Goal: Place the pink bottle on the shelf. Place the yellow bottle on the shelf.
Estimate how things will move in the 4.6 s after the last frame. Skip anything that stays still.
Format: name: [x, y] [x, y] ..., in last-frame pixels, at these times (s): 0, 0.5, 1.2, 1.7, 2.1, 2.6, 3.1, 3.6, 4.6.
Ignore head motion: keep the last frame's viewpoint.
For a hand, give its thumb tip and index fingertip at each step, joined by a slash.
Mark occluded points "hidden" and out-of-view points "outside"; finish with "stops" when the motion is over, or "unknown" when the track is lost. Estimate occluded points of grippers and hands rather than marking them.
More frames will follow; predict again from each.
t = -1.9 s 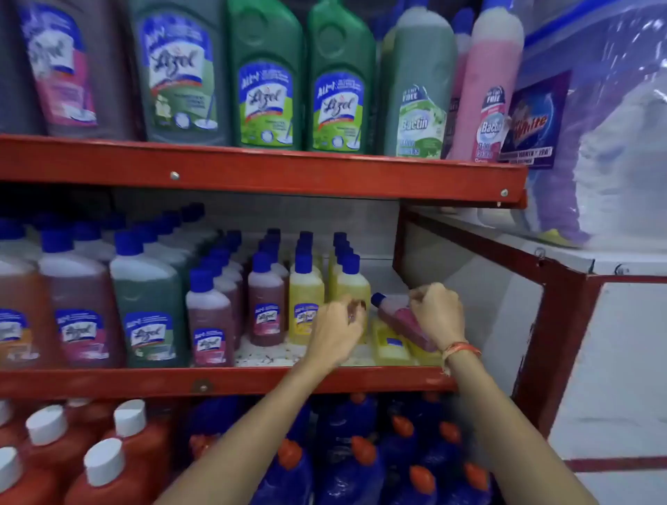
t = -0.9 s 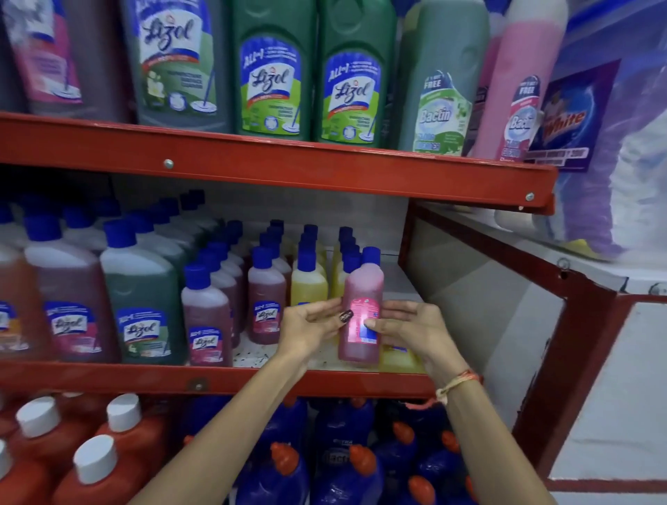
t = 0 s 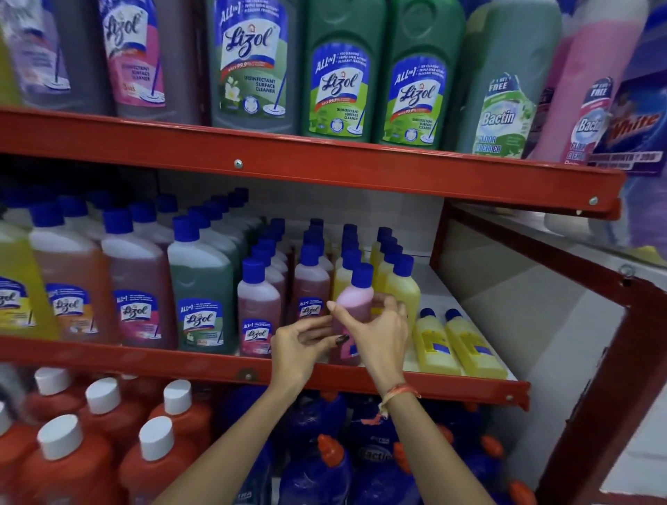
small light pink Lizol bottle: [353, 312] [357, 321] [315, 315] stops
small yellow Lizol bottle: [435, 346] [435, 346] [435, 346] [435, 346] [439, 343] [437, 324] [439, 319] [431, 327] [365, 316]
left hand: [341, 342]/[331, 317] [339, 346]/[332, 319] [295, 347]/[290, 325] [384, 343]/[386, 332] [443, 352]/[431, 347] [431, 363]/[418, 339] [424, 366]/[418, 344] [415, 359]/[406, 336] [377, 343]/[376, 340]
right hand: [332, 301]/[369, 295] [350, 332]/[363, 310] [316, 333]/[323, 311] [433, 323]/[428, 324] [446, 337]/[455, 340] [436, 351]/[444, 340] [421, 318]/[455, 320] [433, 350]/[437, 327] [386, 338]/[388, 316]

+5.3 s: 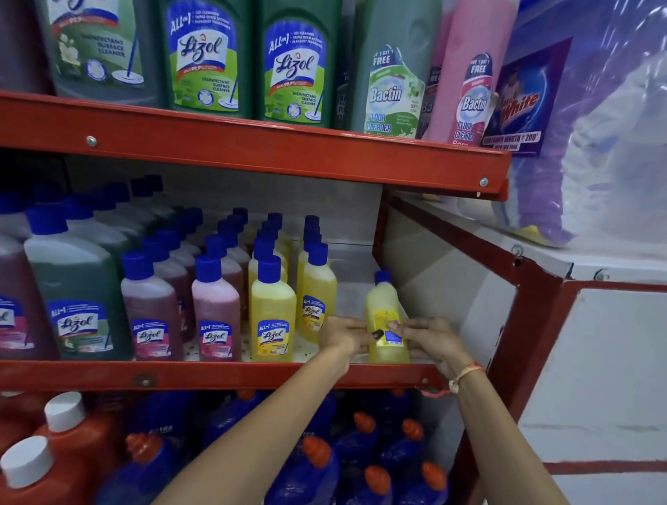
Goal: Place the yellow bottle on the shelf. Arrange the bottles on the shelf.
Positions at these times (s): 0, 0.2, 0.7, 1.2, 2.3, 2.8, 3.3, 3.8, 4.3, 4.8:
small yellow Lizol bottle: [387, 322] [374, 309] [362, 319] [368, 310] [350, 315] [327, 313] stops
left hand: [381, 340]/[369, 331] [366, 333]/[357, 315] [335, 316]/[341, 314] [349, 316]/[361, 322] [325, 338]/[331, 318] [307, 346]/[304, 318] [268, 355]/[276, 325] [190, 353]/[192, 324] [179, 359]/[184, 329] [177, 366]/[180, 327]
right hand: [388, 330]/[393, 329] [378, 326]/[387, 310] [358, 320]/[389, 308] [351, 311]/[391, 303] [366, 348]/[357, 324] [342, 349]/[339, 325] [319, 358]/[312, 335] [226, 367]/[238, 333] [219, 351]/[230, 330] [269, 353]/[272, 336]

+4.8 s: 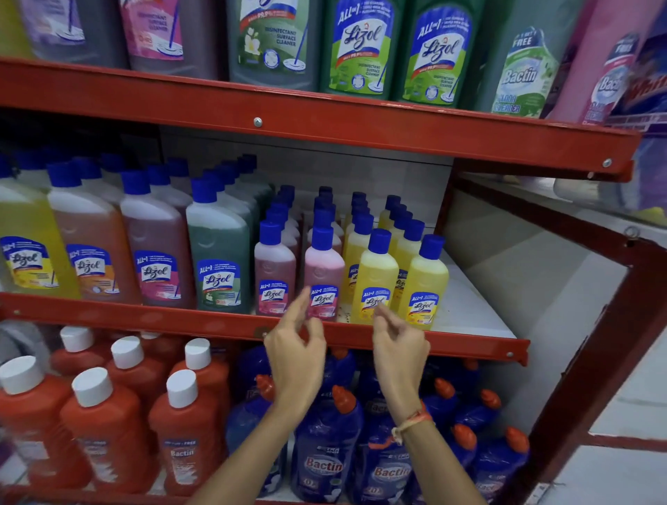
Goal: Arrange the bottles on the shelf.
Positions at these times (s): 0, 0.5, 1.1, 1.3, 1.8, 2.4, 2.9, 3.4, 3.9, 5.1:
left hand: [313, 319]/[311, 287] [353, 298]/[372, 316] [360, 307]/[356, 293] [361, 308]/[351, 289] [361, 315]/[350, 290] [358, 319]/[351, 292] [364, 316]/[360, 301] [409, 306]/[408, 292] [404, 308]/[408, 298] [247, 307]/[256, 286]
right hand: [383, 315]/[381, 301] [381, 311]/[382, 297] [385, 313]/[386, 295] [384, 311]/[386, 292] [381, 310]/[385, 289] [377, 315]/[380, 295] [389, 313]/[390, 297] [440, 322]/[435, 300] [435, 319]/[425, 303] [282, 311]/[293, 289]

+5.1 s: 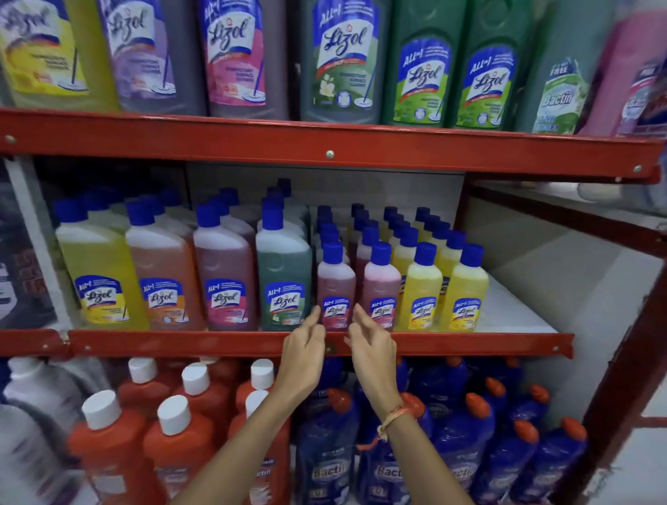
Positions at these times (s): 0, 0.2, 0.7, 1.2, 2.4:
left hand: [317, 325]/[319, 304] [317, 324]/[318, 302] [257, 327]/[256, 301] [252, 329]/[256, 302] [124, 323]/[132, 296]
right hand: [351, 326]/[354, 304] [348, 324]/[352, 307] [289, 325]/[305, 305] [291, 321]/[305, 305] [173, 337]/[188, 304]

